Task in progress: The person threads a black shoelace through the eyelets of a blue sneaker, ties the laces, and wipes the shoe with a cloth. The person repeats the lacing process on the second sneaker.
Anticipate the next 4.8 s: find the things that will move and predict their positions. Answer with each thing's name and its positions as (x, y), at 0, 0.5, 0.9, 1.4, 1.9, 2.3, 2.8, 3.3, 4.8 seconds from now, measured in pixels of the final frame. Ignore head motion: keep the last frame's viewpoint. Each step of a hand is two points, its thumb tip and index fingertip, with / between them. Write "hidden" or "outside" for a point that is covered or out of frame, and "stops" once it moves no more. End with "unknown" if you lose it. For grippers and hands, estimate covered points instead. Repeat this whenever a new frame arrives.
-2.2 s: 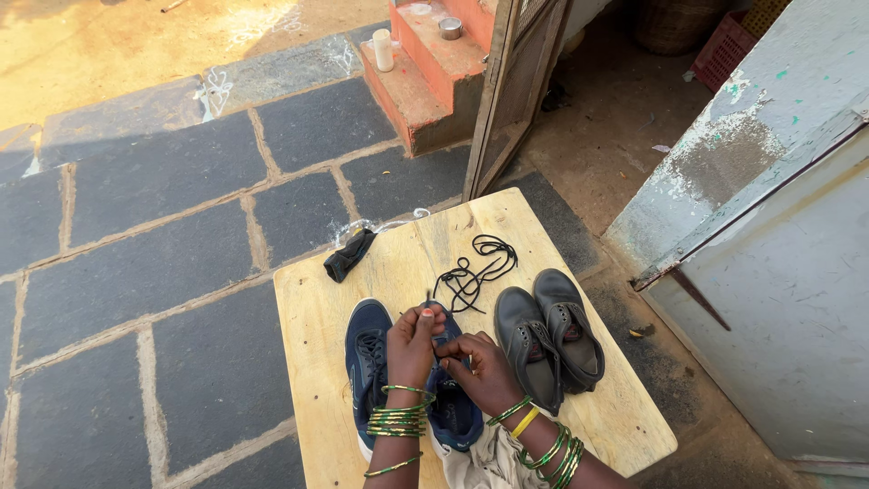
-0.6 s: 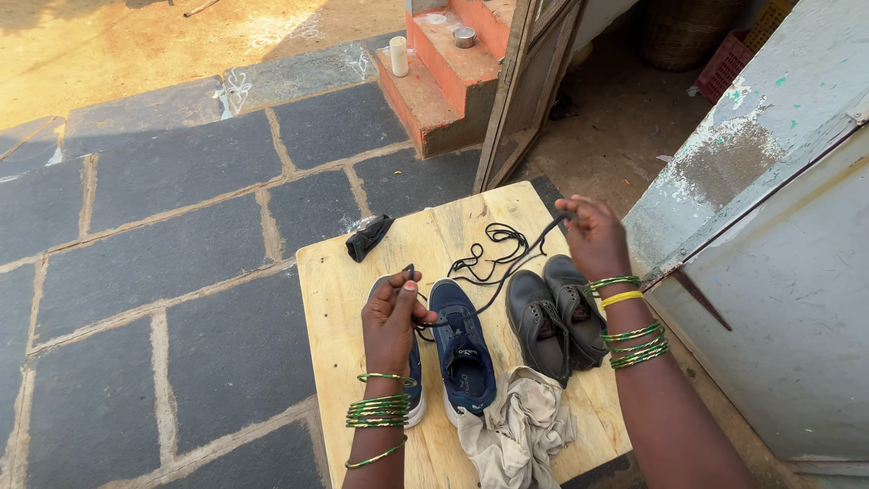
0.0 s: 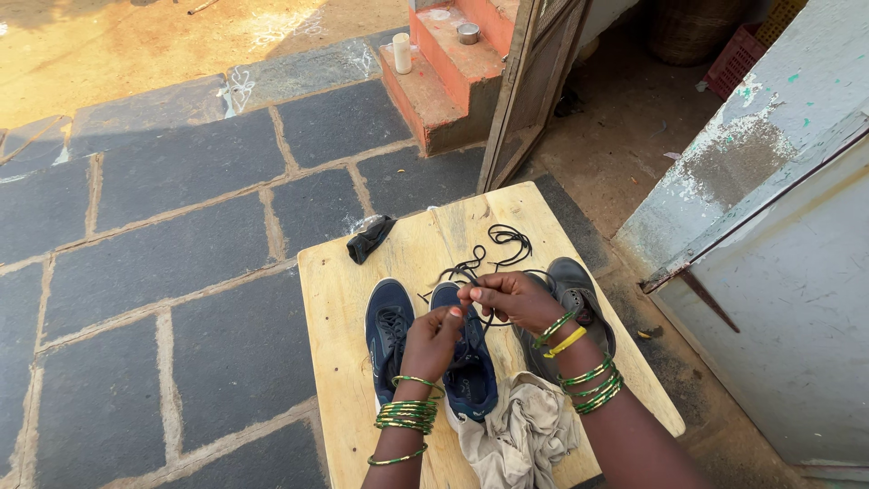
dark shoelace: (472, 302) (462, 306) (483, 287) (473, 293) (487, 310) (464, 316) (457, 325) stops
left hand: (457, 310)/(468, 313) (413, 276)/(424, 273) (418, 279)/(426, 276) (476, 304)/(473, 307) (462, 335)/(444, 324) (456, 346)/(442, 328) (439, 343)/(443, 330) (438, 343)/(443, 329) (445, 341)/(447, 328)
right hand: (475, 295)/(465, 301) (502, 336)/(503, 331) (552, 266)/(543, 246) (473, 299)/(471, 292) (482, 290)/(480, 286) (464, 317)/(468, 316) (463, 330)/(466, 329) (462, 326)/(464, 327) (457, 324)/(459, 322)

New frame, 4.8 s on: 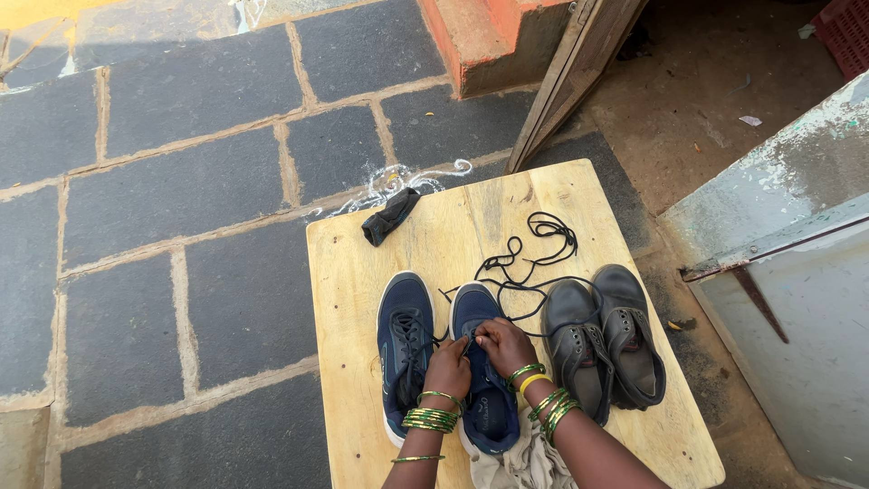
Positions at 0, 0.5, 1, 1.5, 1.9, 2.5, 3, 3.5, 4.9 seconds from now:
dark shoelace: (472, 338) (470, 340) (470, 335) (459, 325) (472, 323) (467, 315) (454, 281) (463, 328) (461, 331)
left hand: (461, 356)/(465, 338) (467, 357)/(462, 340) (459, 338)/(452, 337) (454, 319)/(446, 318) (462, 311)/(462, 317) (480, 360)/(451, 321) (466, 331)/(459, 321) (458, 330)/(459, 326) (434, 317)/(441, 327)
right hand: (477, 338)/(479, 335) (476, 338)/(477, 333) (473, 342)/(477, 334) (470, 344)/(474, 330) (472, 335)/(473, 330) (462, 323)/(459, 318) (471, 286)/(457, 282) (465, 336)/(469, 335) (488, 350)/(479, 329)

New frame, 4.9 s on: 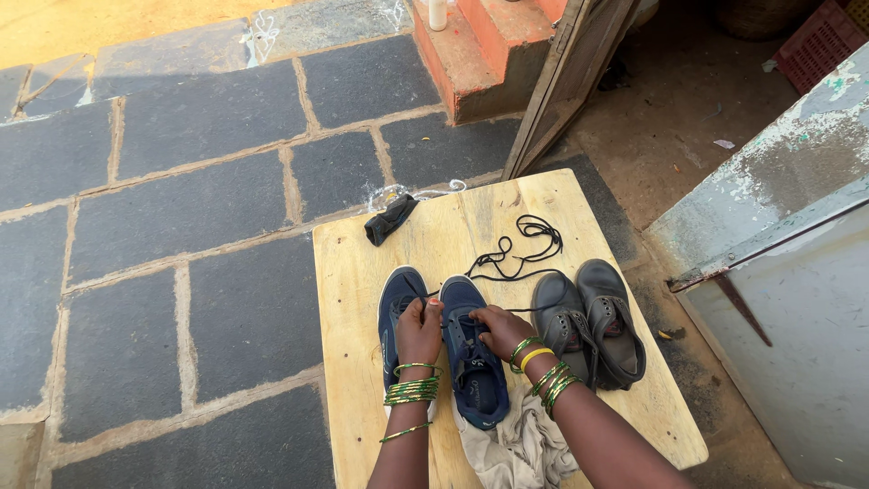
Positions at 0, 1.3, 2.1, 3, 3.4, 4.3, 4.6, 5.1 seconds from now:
dark shoelace: (459, 316) (475, 276) (469, 281) (451, 273) (454, 270) (469, 311) (457, 311) (429, 313)
left hand: (434, 299)/(440, 310) (468, 282)/(467, 272) (458, 282)/(454, 286) (419, 279)/(417, 280) (394, 286)/(394, 294) (454, 296)/(452, 296) (453, 295)/(450, 297) (473, 313)/(475, 316)
right hand: (484, 337)/(475, 319) (474, 282)/(467, 266) (477, 279)/(472, 271) (497, 277)/(492, 268) (522, 264)/(518, 255) (483, 309)/(486, 311) (474, 326)/(471, 322) (486, 326)/(484, 321)

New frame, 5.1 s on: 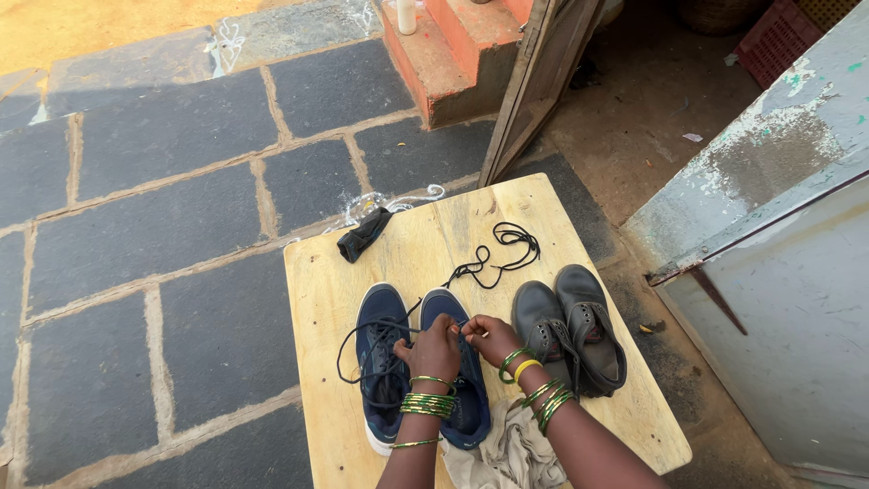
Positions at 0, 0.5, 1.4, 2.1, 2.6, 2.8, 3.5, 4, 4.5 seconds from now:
dark shoelace: (407, 329) (403, 331) (404, 331) (401, 329) (397, 329) (398, 329) (412, 333) (477, 301) (473, 306)
left hand: (451, 327)/(454, 329) (444, 336)/(445, 340) (448, 335)/(448, 337) (452, 339)/(454, 342) (467, 337)/(455, 344) (464, 341)/(454, 341) (479, 358)/(453, 357) (460, 355)/(443, 359) (468, 332)/(466, 317)
right hand: (467, 336)/(465, 331) (462, 344)/(466, 332) (474, 342)/(467, 336) (467, 340)/(464, 333) (469, 333)/(470, 332) (471, 328)/(474, 328) (472, 328)/(474, 327) (504, 272)/(503, 273) (483, 282)/(480, 283)

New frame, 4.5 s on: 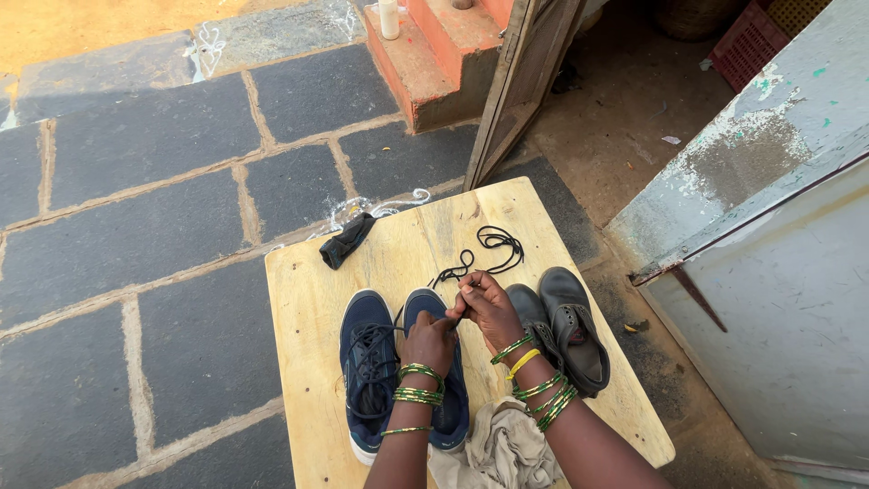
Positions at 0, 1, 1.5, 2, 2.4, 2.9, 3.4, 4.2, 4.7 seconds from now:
dark shoelace: (456, 311) (438, 312) (444, 298) (453, 306) (454, 315) (451, 305) (454, 297) (443, 331) (445, 331)
left hand: (452, 337)/(450, 322) (443, 351)/(436, 320) (443, 339)/(435, 321) (453, 312)/(450, 312) (450, 333)/(439, 317) (440, 352)/(434, 323) (428, 342)/(421, 321) (400, 340)/(396, 340) (400, 342)/(401, 340)
right hand: (465, 287)/(462, 288) (446, 316)/(441, 321) (470, 287)/(461, 288) (449, 335)/(442, 324) (452, 324)/(447, 328) (470, 290)/(463, 294) (480, 287)/(482, 291) (456, 331)/(460, 330) (459, 330)/(461, 330)

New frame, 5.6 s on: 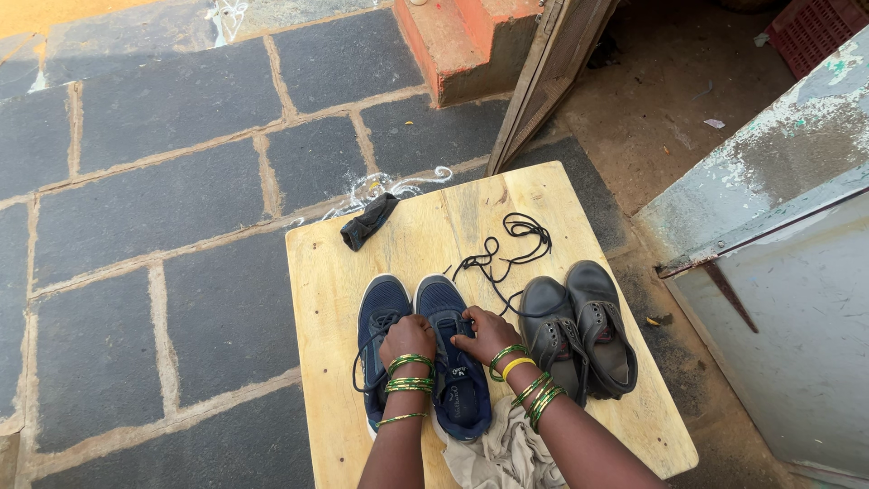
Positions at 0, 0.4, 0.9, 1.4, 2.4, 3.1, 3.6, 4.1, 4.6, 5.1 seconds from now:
dark shoelace: (451, 323) (453, 325) (454, 323) (456, 323) (455, 320) (460, 310) (453, 315) (463, 308) (470, 296) (446, 311)
blue sneaker: (454, 356) (456, 359) (454, 357) (455, 362) (455, 364) (449, 384) stops
left hand: (424, 328)/(427, 327) (430, 328)/(426, 327) (436, 334)/(431, 328) (427, 331)/(426, 335) (405, 322)/(402, 308) (447, 338)/(434, 315) (441, 329)/(445, 323) (449, 351)/(436, 343) (429, 336)/(413, 344) (427, 338)/(418, 339)
right hand: (453, 343)/(468, 319) (455, 346)/(468, 321) (458, 341)/(470, 324) (475, 326)/(478, 328) (486, 311)/(475, 303) (452, 307)/(444, 280) (453, 310)/(447, 274) (468, 288)/(473, 256) (512, 260)/(525, 239) (462, 308)/(454, 283)

